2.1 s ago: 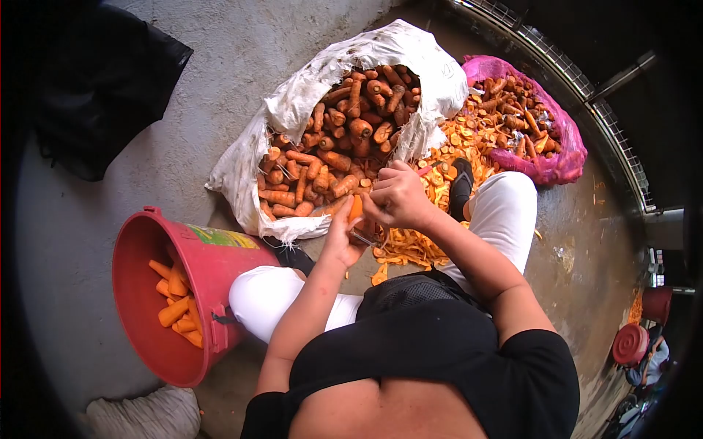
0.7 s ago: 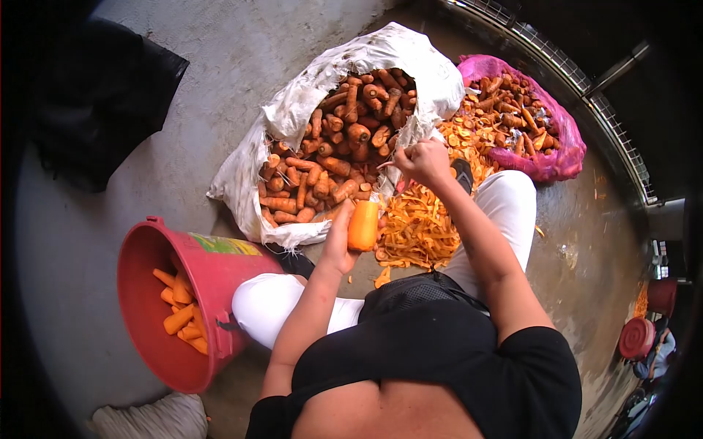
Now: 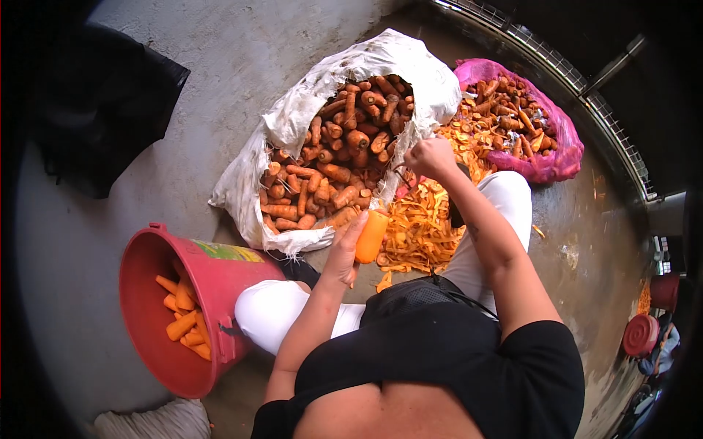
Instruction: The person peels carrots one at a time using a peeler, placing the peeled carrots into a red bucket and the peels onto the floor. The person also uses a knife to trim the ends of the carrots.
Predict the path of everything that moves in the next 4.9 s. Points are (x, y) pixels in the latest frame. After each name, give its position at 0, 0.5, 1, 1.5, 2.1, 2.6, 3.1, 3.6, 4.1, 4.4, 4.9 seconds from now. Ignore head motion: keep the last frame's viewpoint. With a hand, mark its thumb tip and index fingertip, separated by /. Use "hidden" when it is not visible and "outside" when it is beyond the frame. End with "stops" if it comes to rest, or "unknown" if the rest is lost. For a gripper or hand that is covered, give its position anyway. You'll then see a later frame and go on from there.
short thick peeled carrot: (371, 236) (362, 225) (364, 224) (357, 224) (367, 227) (358, 223) (365, 230) (360, 228) (362, 227) (367, 234) (363, 226)
vegetable peeler: (400, 179) (370, 225) (388, 175) (364, 233) (377, 210) (364, 230) (387, 181) (372, 231) (373, 232) (377, 212) (370, 232)
left hand: (360, 211)/(380, 212) (348, 206)/(367, 206) (348, 200)/(371, 205) (342, 205)/(362, 205) (357, 201)/(375, 206) (344, 202)/(363, 206) (354, 208)/(376, 214) (351, 206)/(367, 210) (348, 206)/(365, 209) (357, 207)/(375, 213) (349, 205)/(369, 209)
right hand: (406, 152)/(423, 165) (370, 195)/(387, 206) (399, 150)/(406, 164) (366, 208)/(387, 217) (375, 179)/(386, 190) (367, 204)/(384, 212) (397, 155)/(407, 172) (371, 200)/(384, 208) (372, 199)/(387, 209) (378, 184)/(388, 195) (372, 202)/(383, 212)

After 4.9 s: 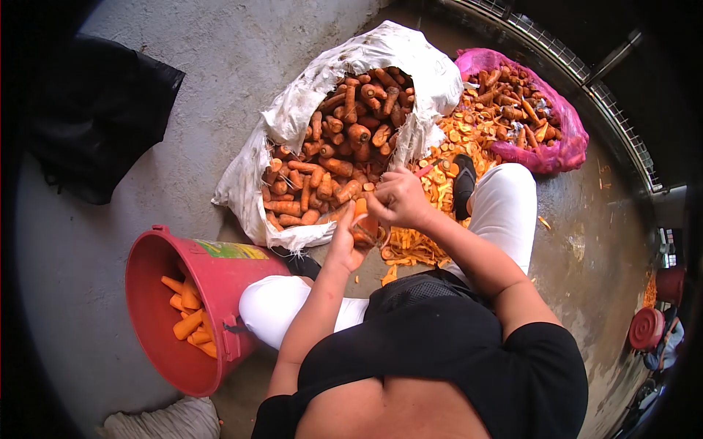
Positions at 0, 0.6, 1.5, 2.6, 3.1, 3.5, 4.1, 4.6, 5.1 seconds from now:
short thick peeled carrot: (364, 222) (361, 219) (354, 192) (357, 187) (344, 195) (344, 193) (345, 190) (345, 195) (356, 202)
vegetable peeler: (370, 228) (425, 173) (427, 162) (406, 190) (392, 209) (387, 210) (387, 208) (383, 206) (399, 210)
knife with pink handle: (423, 171) (423, 171) (391, 126) (370, 146) (348, 188) (345, 183) (360, 174) (381, 179) (459, 221)
left hand: (349, 201)/(370, 204) (346, 195)/(379, 202) (336, 183)/(355, 188) (369, 195)/(351, 177) (343, 205)/(334, 192) (338, 204)/(332, 190) (339, 203)/(333, 185) (341, 204)/(335, 185) (365, 213)/(355, 200)
right hand: (371, 198)/(383, 207) (424, 162)/(427, 172) (419, 163)/(424, 173) (399, 192)/(392, 184) (382, 213)/(378, 209) (377, 215)/(371, 205) (376, 210)/(375, 206) (376, 212)/(372, 207) (391, 214)/(389, 219)

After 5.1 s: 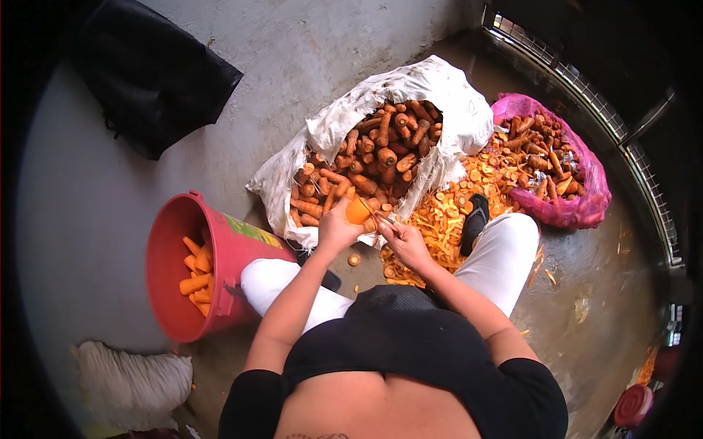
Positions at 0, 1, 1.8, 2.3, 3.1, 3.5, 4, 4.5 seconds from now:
short thick peeled carrot: (356, 211) (389, 213) (363, 227) (345, 217) hidden hidden hidden hidden
vegetable peeler: (390, 225) (410, 227) (457, 177) (445, 172) (440, 158) (435, 132) (461, 125) (478, 133)
knife with pink handle: (372, 214) (404, 222) (441, 184) (430, 180) (424, 163) (418, 135) (442, 125) (459, 129)
left hand: (361, 221)/(356, 209) (397, 233)/(394, 222) (340, 200)/(378, 207) (361, 224)/(324, 192) (163, 251)/(152, 253) (286, 194)/(277, 191) (377, 141)/(372, 142) (386, 136)/(375, 130)
right hand: (381, 227)/(381, 232) (410, 224)/(408, 223) (445, 183)/(437, 197) (433, 175)/(429, 190) (428, 163)/(424, 178) (423, 139)/(419, 148) (447, 128)/(444, 141) (464, 136)/(460, 142)

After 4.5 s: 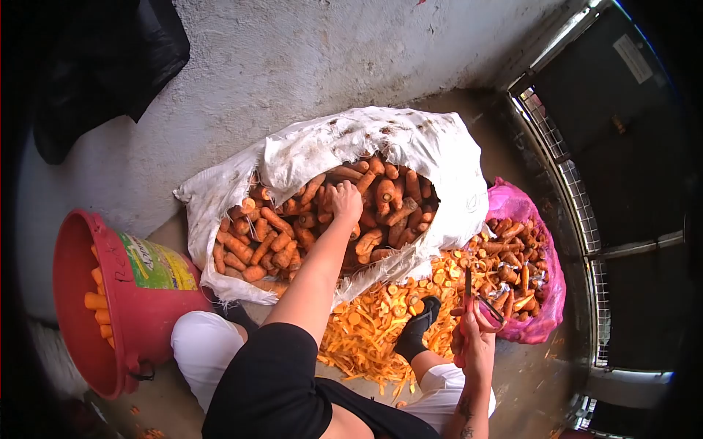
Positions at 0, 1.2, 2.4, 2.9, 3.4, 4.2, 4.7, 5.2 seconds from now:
vegetable peeler: (489, 314) (357, 336) (337, 311) (350, 316) (392, 313) (375, 313) (370, 280) (347, 334)
knife with pink handle: (468, 294) (324, 351) (305, 313) (320, 323) (376, 333) (352, 328) (346, 340) (346, 340)
long tapered carrot: (351, 221) (282, 260) (292, 262) (302, 281) (257, 275) (267, 273) (263, 281) (294, 313)
left hand: (358, 200)/(349, 186) (272, 291)/(262, 267) (276, 287)/(269, 267) (299, 307)/(289, 289) (267, 332)/(265, 308) (241, 255)/(264, 263) (238, 264)/(271, 270) (278, 309)/(308, 316)
right hand: (470, 312)/(459, 308) (341, 333)/(335, 319) (319, 309)/(316, 295) (333, 314)/(329, 313) (381, 316)/(389, 310) (367, 317)/(373, 303) (356, 296)/(371, 272) (366, 317)/(362, 332)

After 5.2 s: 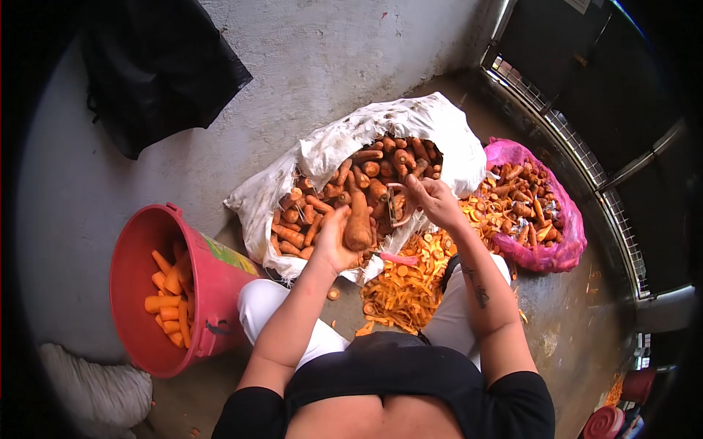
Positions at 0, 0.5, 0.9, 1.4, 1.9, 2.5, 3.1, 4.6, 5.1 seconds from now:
vegetable peeler: (399, 203) (376, 238) (374, 244) (372, 247) (373, 252) (392, 210) (393, 221) (414, 181) (382, 240)
long tapered carrot: (358, 221) (359, 227) (366, 234) (365, 234) (368, 233) (375, 252) (358, 231) (367, 236) (363, 229)
left hand: (350, 203)/(370, 207) (356, 208)/(370, 211) (360, 216)/(374, 218) (359, 218)/(373, 220) (364, 215)/(378, 221) (373, 234)/(385, 239) (353, 212)/(367, 213) (362, 219)/(381, 226) (365, 213)/(376, 217)
right hand: (406, 180)/(408, 205) (379, 203)/(392, 216) (378, 209)/(396, 223) (375, 213)/(388, 224) (371, 217)/(389, 227) (402, 185)/(409, 197) (401, 193)/(408, 208) (431, 163)/(432, 181) (386, 213)/(401, 225)

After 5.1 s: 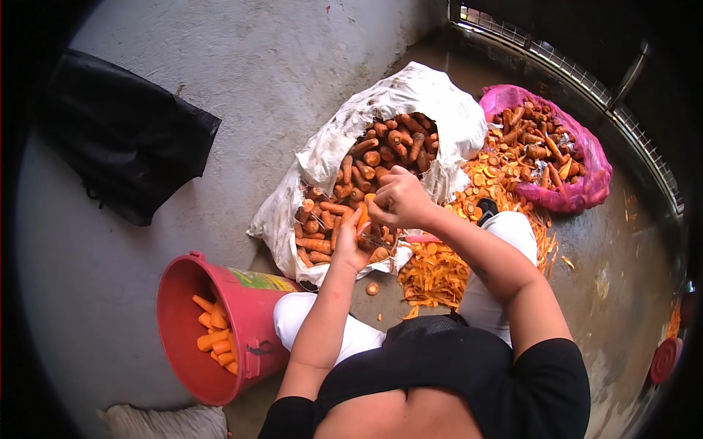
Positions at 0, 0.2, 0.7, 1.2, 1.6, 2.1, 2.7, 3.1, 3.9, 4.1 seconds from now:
vegetable peeler: (377, 230) (376, 233) (383, 200) (387, 200) (377, 239) (391, 186) (372, 232) (378, 234) (377, 229) (381, 233)
long tapered carrot: (364, 223) (365, 221) (374, 241) (362, 228) (371, 232) (377, 234) (367, 226) (372, 229) stops
left hand: (361, 207)/(373, 208) (358, 209)/(373, 207) (364, 216)/(383, 226) (349, 212)/(371, 212) (362, 213)/(380, 215) (365, 218)/(387, 222) (359, 211)/(371, 211) (362, 214)/(376, 211) stops
right hand: (373, 203)/(393, 210) (372, 201)/(392, 209) (382, 172)/(393, 181) (392, 170)/(400, 186) (373, 209)/(386, 214) (391, 161)/(399, 170) (371, 198)/(388, 209) (372, 202)/(386, 210) (375, 193)/(391, 204) (375, 201)/(389, 209)

